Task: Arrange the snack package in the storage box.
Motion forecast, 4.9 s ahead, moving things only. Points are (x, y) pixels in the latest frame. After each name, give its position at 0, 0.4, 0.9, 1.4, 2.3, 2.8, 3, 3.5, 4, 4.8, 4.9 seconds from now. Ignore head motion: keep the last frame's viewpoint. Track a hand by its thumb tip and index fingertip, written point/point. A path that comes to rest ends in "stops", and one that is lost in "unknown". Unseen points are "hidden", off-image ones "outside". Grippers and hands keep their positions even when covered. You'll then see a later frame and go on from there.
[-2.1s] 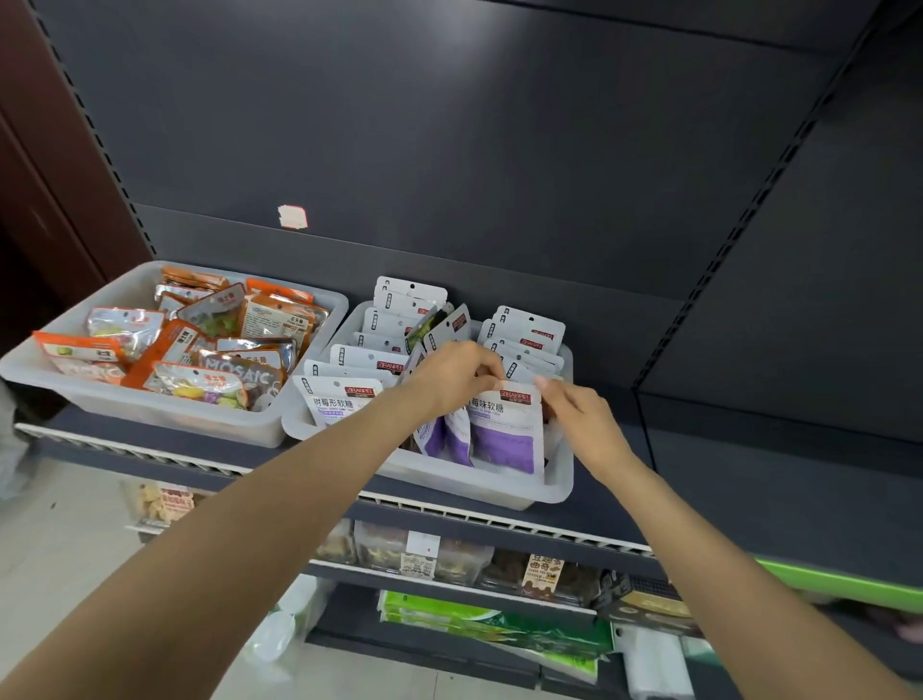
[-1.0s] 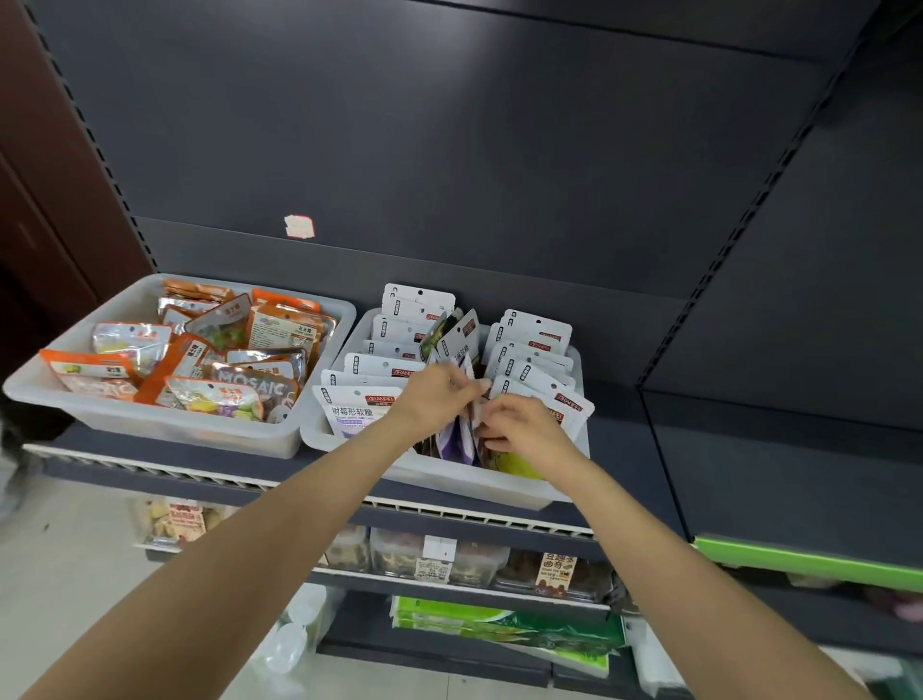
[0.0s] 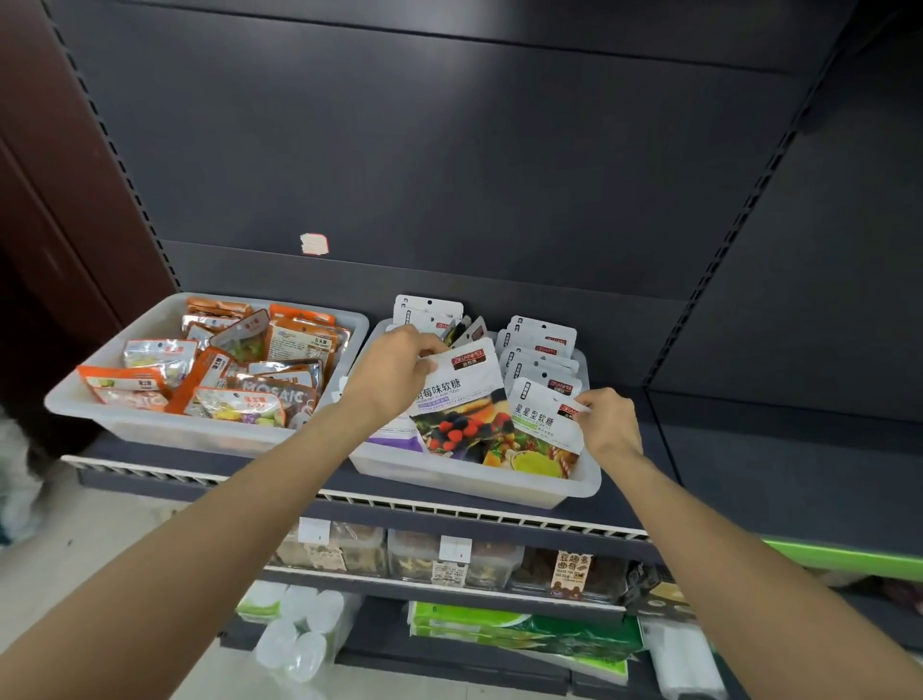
white pouch with red berry picture: (461, 401) (524, 433) (532, 437) (531, 433) hidden hidden hidden hidden hidden hidden hidden
purple-backed raspberry gummy pouch: hidden hidden (468, 424) (462, 403) (542, 446) (542, 443) stops
left hand: (431, 359)/(447, 349) (514, 385)/(531, 381) (469, 393)/(465, 359) (448, 372)/(450, 358) (509, 425)/(511, 397) (520, 430)/(534, 360) (515, 426)/(533, 364) (515, 421)/(540, 355) (523, 440)/(534, 378) (525, 439)/(518, 388) (519, 446)/(509, 384)
right hand: (590, 414)/(570, 407) (586, 416)/(564, 406) (540, 418)/(553, 391) (560, 411)/(567, 394) (593, 434)/(590, 443) (587, 361)/(588, 352) (550, 379)/(556, 344) (540, 376)/(557, 315) (546, 370)/(549, 364) (549, 375)/(556, 377) (544, 366)/(543, 363)

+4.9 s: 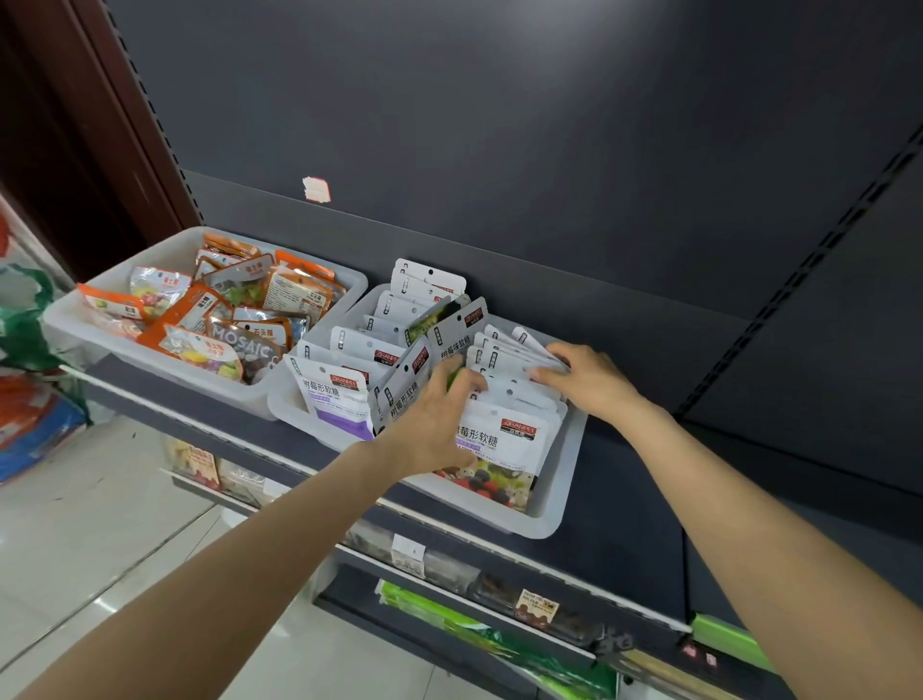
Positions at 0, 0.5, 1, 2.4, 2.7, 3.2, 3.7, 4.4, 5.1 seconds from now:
purple-backed raspberry gummy pouch: (499, 455) (508, 448) (479, 468) stops
purple-backed raspberry gummy pouch: hidden hidden hidden (419, 411) (439, 408) (446, 382) (491, 403) (502, 437) (502, 437)
white and brown chocolate candy pouch: hidden hidden hidden hidden hidden (329, 321) (344, 348) (443, 354) (460, 372)
left hand: (476, 457)/(483, 383) (503, 449)/(494, 367) (366, 376)/(369, 333) (427, 377)/(414, 375) (403, 381)/(410, 372) (390, 316)/(415, 303) (399, 321)/(432, 313) (484, 304)/(516, 310) (451, 367)/(473, 355)
right hand: (529, 369)/(533, 366) (573, 375)/(557, 336) (443, 355)/(441, 319) (428, 392)/(433, 375) (463, 386)/(463, 356) (500, 365)/(487, 339) (555, 388)/(543, 395) (525, 386)/(542, 342) (577, 400)/(571, 387)

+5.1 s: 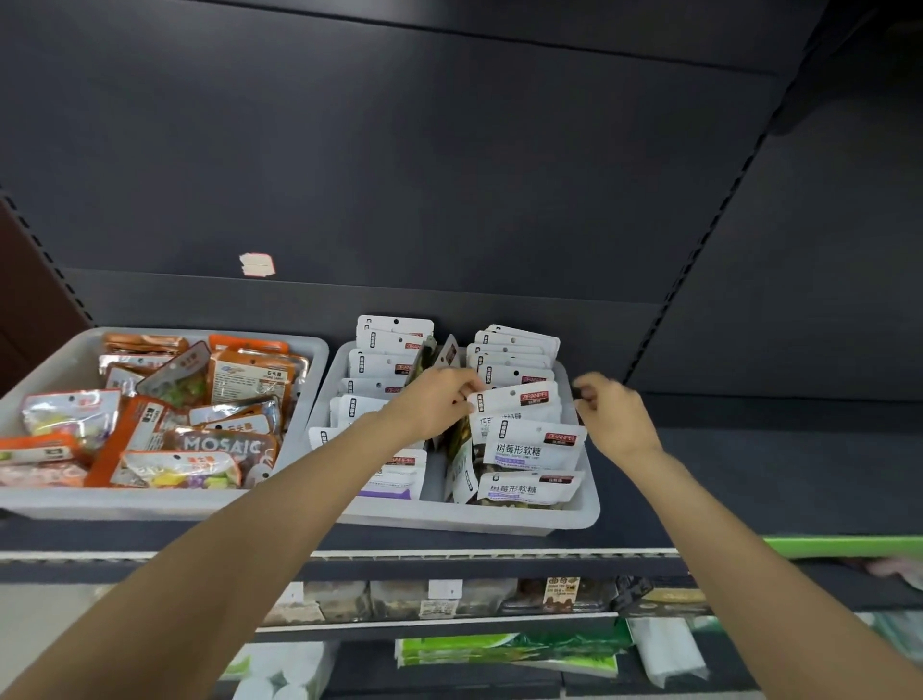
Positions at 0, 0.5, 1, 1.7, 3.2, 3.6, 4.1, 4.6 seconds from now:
purple-backed raspberry gummy pouch: (531, 449) (520, 446) (520, 432) (522, 441) stops
white pouch with green fruit picture: hidden (464, 424) (445, 407) (483, 372) (465, 325) (489, 326) (483, 336) (481, 341)
white pouch with red berry picture: hidden hidden hidden (434, 378) (475, 382) (495, 375) (483, 393) (475, 405)
left hand: (473, 405)/(484, 388) (485, 458)/(464, 423) (429, 379)/(435, 384) (429, 382)/(420, 375) (421, 343)/(422, 334) (436, 362)/(457, 334) (431, 368)/(431, 370) (444, 361)/(454, 365)
right hand: (582, 401)/(570, 392) (515, 429)/(523, 383) (455, 421)/(465, 376) (502, 347)/(497, 342) (484, 347)/(493, 347) (506, 340)/(519, 337) (496, 356)/(497, 355) (489, 378)/(492, 365)

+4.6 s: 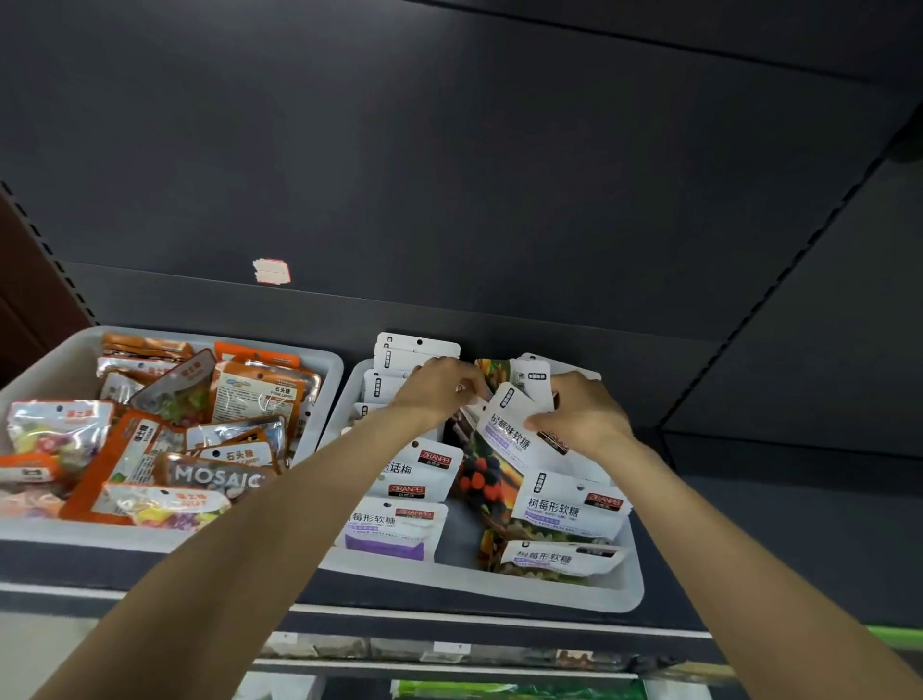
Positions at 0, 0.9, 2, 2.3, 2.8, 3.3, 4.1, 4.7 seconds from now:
white pouch with green fruit picture: (516, 377) (502, 405) hidden hidden hidden hidden hidden hidden
white pouch with red berry picture: (505, 450) (490, 503) (468, 525) (444, 535) stops
purple-backed raspberry gummy pouch: hidden hidden (475, 420) (490, 409) (523, 414) (500, 417) (477, 404) (492, 439)
left hand: (471, 395)/(483, 401) (476, 449)/(467, 444) (451, 441)/(442, 444) (457, 439)/(451, 410) (479, 407)/(483, 371) (453, 417)/(460, 392) (432, 390)/(445, 365) (447, 439)/(448, 398)
right hand: (523, 422)/(526, 404) (502, 414)/(514, 408) (483, 431)/(497, 433) (521, 392)/(518, 402) (559, 432)/(561, 424) (489, 420)/(489, 416) (522, 379)/(526, 394) (502, 429)/(497, 402)

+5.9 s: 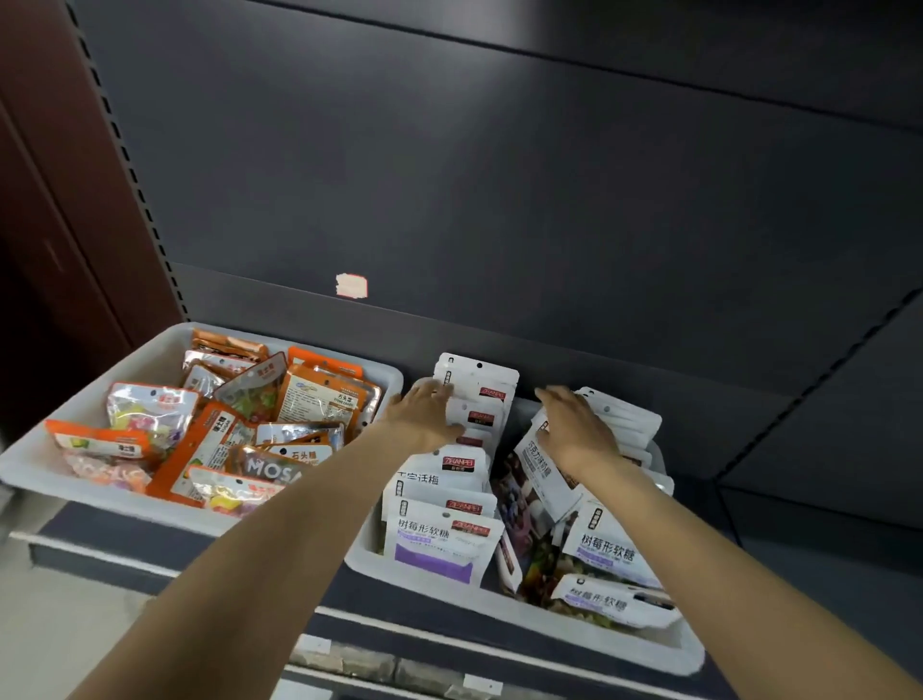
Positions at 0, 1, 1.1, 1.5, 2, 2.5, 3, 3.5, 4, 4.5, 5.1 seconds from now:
white candy pouch with purple stripe: (477, 380) (484, 394) (492, 393) (480, 401) (472, 393) (479, 383) stops
white and purple candy pouch: hidden hidden hidden hidden hidden (475, 409) (479, 395) (475, 425) (458, 433) (452, 456) hidden
white and purple candy pouch: hidden hidden hidden hidden hidden hidden hidden hidden hidden (462, 420) (486, 446)
left hand: (461, 421)/(452, 378) (438, 432)/(438, 395) (434, 438)/(435, 415) (426, 452)/(433, 441) (426, 451)/(427, 437) (410, 433)/(404, 408) (420, 417)/(397, 399) (393, 458)/(407, 452) (400, 464)/(409, 465) (418, 448)/(421, 441) (436, 462)/(445, 471)
right hand: (544, 425)/(538, 382) (520, 395)/(513, 408) (527, 388)/(520, 401) (471, 419)/(477, 400) (500, 399)/(496, 353) (497, 412)/(502, 428) (489, 396)/(484, 373) (528, 387)/(526, 400) (477, 409)/(491, 420) (482, 423)/(478, 415) (528, 414)/(489, 414)

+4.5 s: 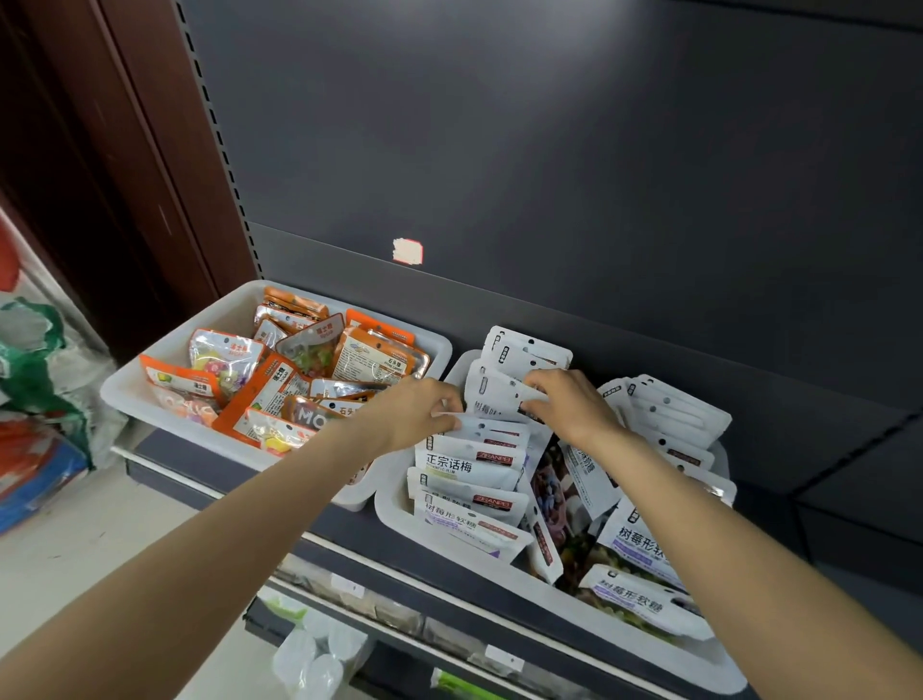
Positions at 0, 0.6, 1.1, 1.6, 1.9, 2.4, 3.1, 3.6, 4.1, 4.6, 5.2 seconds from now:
white and purple candy pouch: (505, 395) (527, 425) (491, 453) hidden hidden hidden hidden hidden hidden hidden hidden
white and green candy pouch: hidden hidden (545, 425) (547, 420) (543, 407) (531, 405) (543, 409) (534, 400) (527, 399) (491, 391) (478, 390)
left hand: (457, 418)/(460, 412) (472, 434)/(481, 443) (457, 440)/(467, 457) (431, 431)/(452, 447) (431, 423)/(453, 430) (459, 417)/(485, 428) (456, 425)/(481, 423) (458, 433)/(475, 437) (454, 434)/(471, 435) (442, 424)/(460, 420) (452, 359)/(465, 362)
right hand: (525, 401)/(523, 393) (575, 396)/(533, 392) (551, 370)/(542, 371) (584, 364)/(568, 366) (593, 358)/(575, 350) (538, 348)/(544, 366) (546, 412)/(572, 375) (538, 419)/(545, 350) (561, 382)/(536, 361) (522, 382)/(502, 368) (532, 422)/(529, 423)

